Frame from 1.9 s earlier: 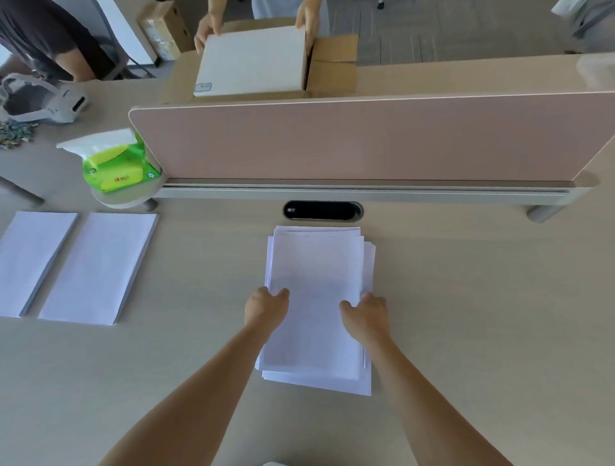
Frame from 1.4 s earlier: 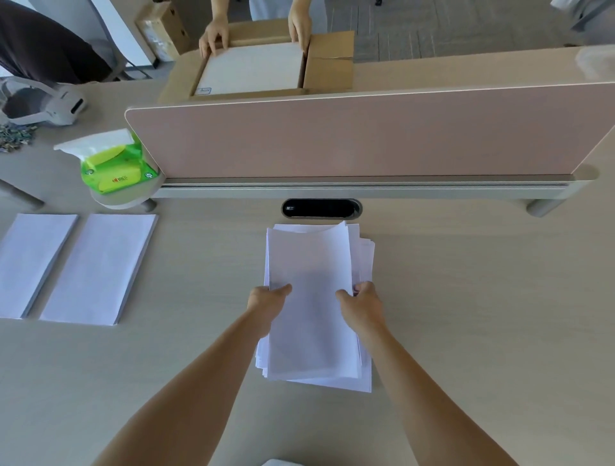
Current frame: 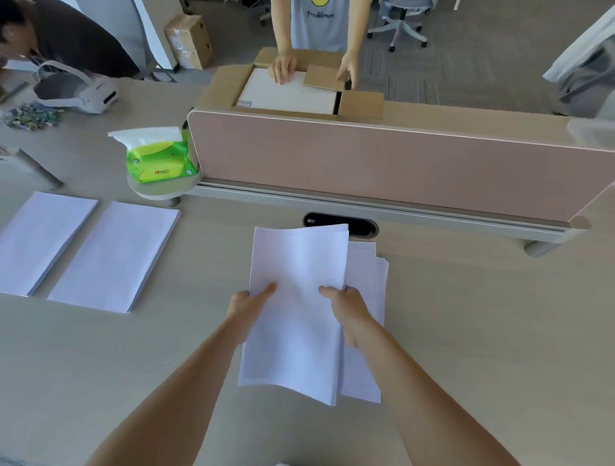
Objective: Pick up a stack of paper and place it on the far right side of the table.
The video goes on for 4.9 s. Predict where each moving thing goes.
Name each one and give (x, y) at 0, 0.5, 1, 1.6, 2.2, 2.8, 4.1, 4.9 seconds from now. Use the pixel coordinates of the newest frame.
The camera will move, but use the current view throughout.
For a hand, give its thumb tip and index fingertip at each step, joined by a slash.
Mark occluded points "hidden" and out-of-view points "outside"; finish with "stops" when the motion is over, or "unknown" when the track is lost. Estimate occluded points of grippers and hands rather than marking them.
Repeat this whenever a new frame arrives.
stack of white paper: (296, 309) (182, 292) (182, 315) (249, 314) (335, 316) (215, 319) (362, 290) (365, 292)
stack of white paper: (363, 317) (363, 317) (363, 317) (363, 317) (298, 278) (187, 282) (209, 311) (209, 311)
left hand: (276, 283)/(271, 298) (179, 304)/(171, 294) (180, 333)/(175, 321) (234, 300)/(227, 314) (311, 305)/(302, 308) (196, 305)/(189, 313) (336, 303)/(330, 286) (334, 298)/(328, 281)
right hand: (321, 289)/(320, 288) (220, 308)/(218, 302) (202, 330)/(214, 329) (291, 300)/(296, 312) (365, 305)/(364, 321) (252, 303)/(252, 313) (377, 302)/(384, 294) (380, 294)/(390, 281)

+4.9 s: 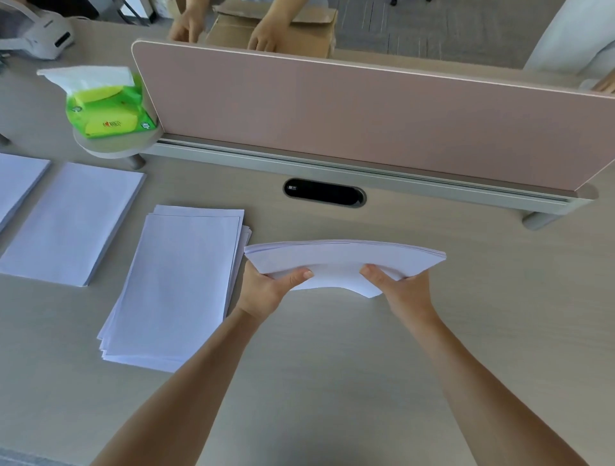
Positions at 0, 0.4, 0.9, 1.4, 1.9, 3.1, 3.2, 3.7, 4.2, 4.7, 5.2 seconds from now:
stack of white paper: (341, 266) (332, 243) (309, 263) (311, 264) (308, 263) (284, 266) stops
stack of white paper: hidden hidden hidden hidden hidden (162, 283) (158, 282) (170, 276) (218, 235) (492, 323) (533, 379)
left hand: (308, 273)/(301, 254) (305, 238)/(297, 232) (279, 218)/(277, 244) (285, 224)/(275, 239) (287, 228)/(268, 237) (131, 268)/(128, 282) (134, 266)/(129, 280) (141, 259)/(128, 274) (175, 242)/(182, 246) (432, 343)/(427, 334) (478, 378)/(479, 366)
right hand: (360, 269)/(372, 255) (366, 219)/(368, 223) (346, 238)/(351, 246) (345, 242)/(351, 254) (349, 239)/(350, 250) (194, 279)/(204, 284) (190, 279)/(193, 284) (206, 273)/(217, 281) (253, 229)/(252, 232) (526, 344)/(533, 341) (553, 391)/(566, 378)

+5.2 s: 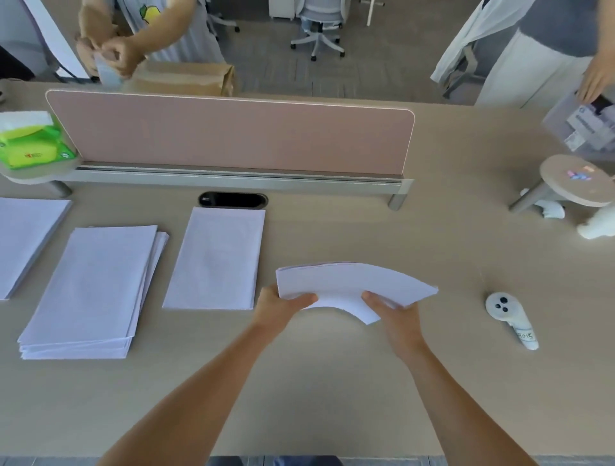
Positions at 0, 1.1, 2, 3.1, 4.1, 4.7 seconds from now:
stack of white paper: (348, 288) (337, 286) (359, 272) (409, 283) (415, 277) (417, 259)
left hand: (316, 297)/(311, 285) (310, 265)/(302, 278) (341, 252)/(332, 270) (404, 247)/(387, 250) (395, 245)/(395, 252) (290, 249)/(285, 261)
right hand: (363, 295)/(368, 284) (358, 282)/(362, 281) (395, 253)/(392, 253) (449, 253)/(459, 252) (451, 248)/(460, 247) (333, 241)/(336, 254)

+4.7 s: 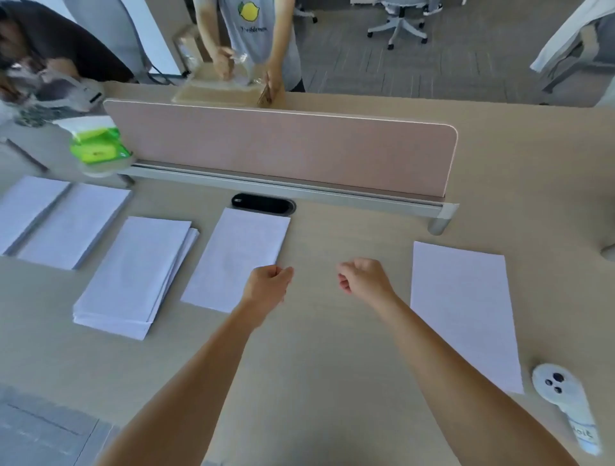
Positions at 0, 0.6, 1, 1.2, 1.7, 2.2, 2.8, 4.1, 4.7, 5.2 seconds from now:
stack of white paper: hidden (119, 269) (121, 266) (123, 267) (129, 273) (140, 272) (138, 268) (252, 252) (359, 306) (365, 331)
left hand: (290, 272)/(279, 286) (108, 280)/(109, 279) (102, 276)/(101, 275) (98, 274)/(99, 274) (99, 267)/(98, 275) (114, 267)/(115, 274) (107, 268)/(116, 273) (220, 263)/(219, 250) (317, 311)/(306, 288) (334, 304)/(317, 281)
right hand: (338, 270)/(339, 285) (146, 274)/(145, 278) (145, 272)/(144, 278) (146, 272)/(142, 276) (145, 277)/(163, 282) (153, 273)/(174, 281) (151, 267)/(167, 274) (275, 271)/(272, 262) (389, 331)/(390, 322) (393, 336)/(398, 330)

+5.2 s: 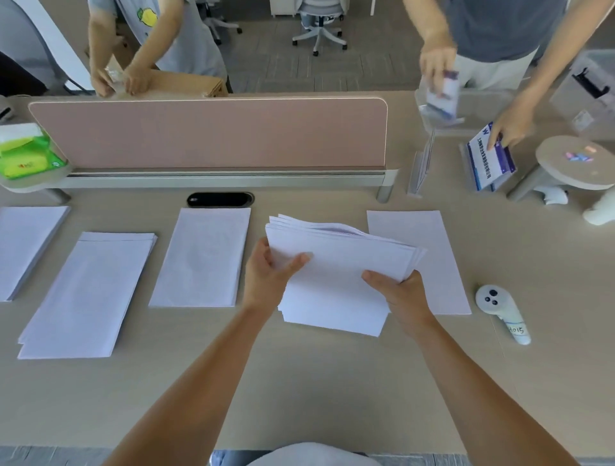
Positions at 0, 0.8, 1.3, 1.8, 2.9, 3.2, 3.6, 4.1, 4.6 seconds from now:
stack of white paper: (338, 277) (342, 281) (346, 288) (350, 291) (352, 233) (431, 233) outside outside outside
left hand: (308, 259)/(289, 244) (321, 284)/(310, 269) (320, 288)/(310, 273) (317, 291)/(315, 277) (317, 209)/(313, 230) (383, 193)/(358, 232) (593, 218)/(605, 223) outside (613, 229)/outside
right hand: (362, 276)/(366, 269) (363, 287)/(367, 277) (368, 290)/(374, 279) (364, 291)/(369, 275) (397, 217)/(399, 209) (532, 207)/(506, 216) outside outside outside

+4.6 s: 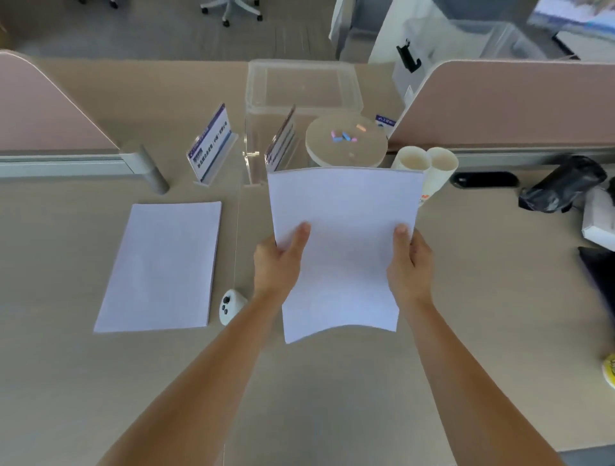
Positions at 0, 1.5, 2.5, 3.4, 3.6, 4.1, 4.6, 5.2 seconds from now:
stack of white paper: (344, 250) (303, 250) (266, 260) stops
left hand: (306, 226)/(309, 252) (270, 220)/(256, 233) outside outside outside outside outside outside
right hand: (401, 225)/(390, 244) (324, 222)/(346, 228) (35, 273)/(50, 288) outside outside outside outside outside

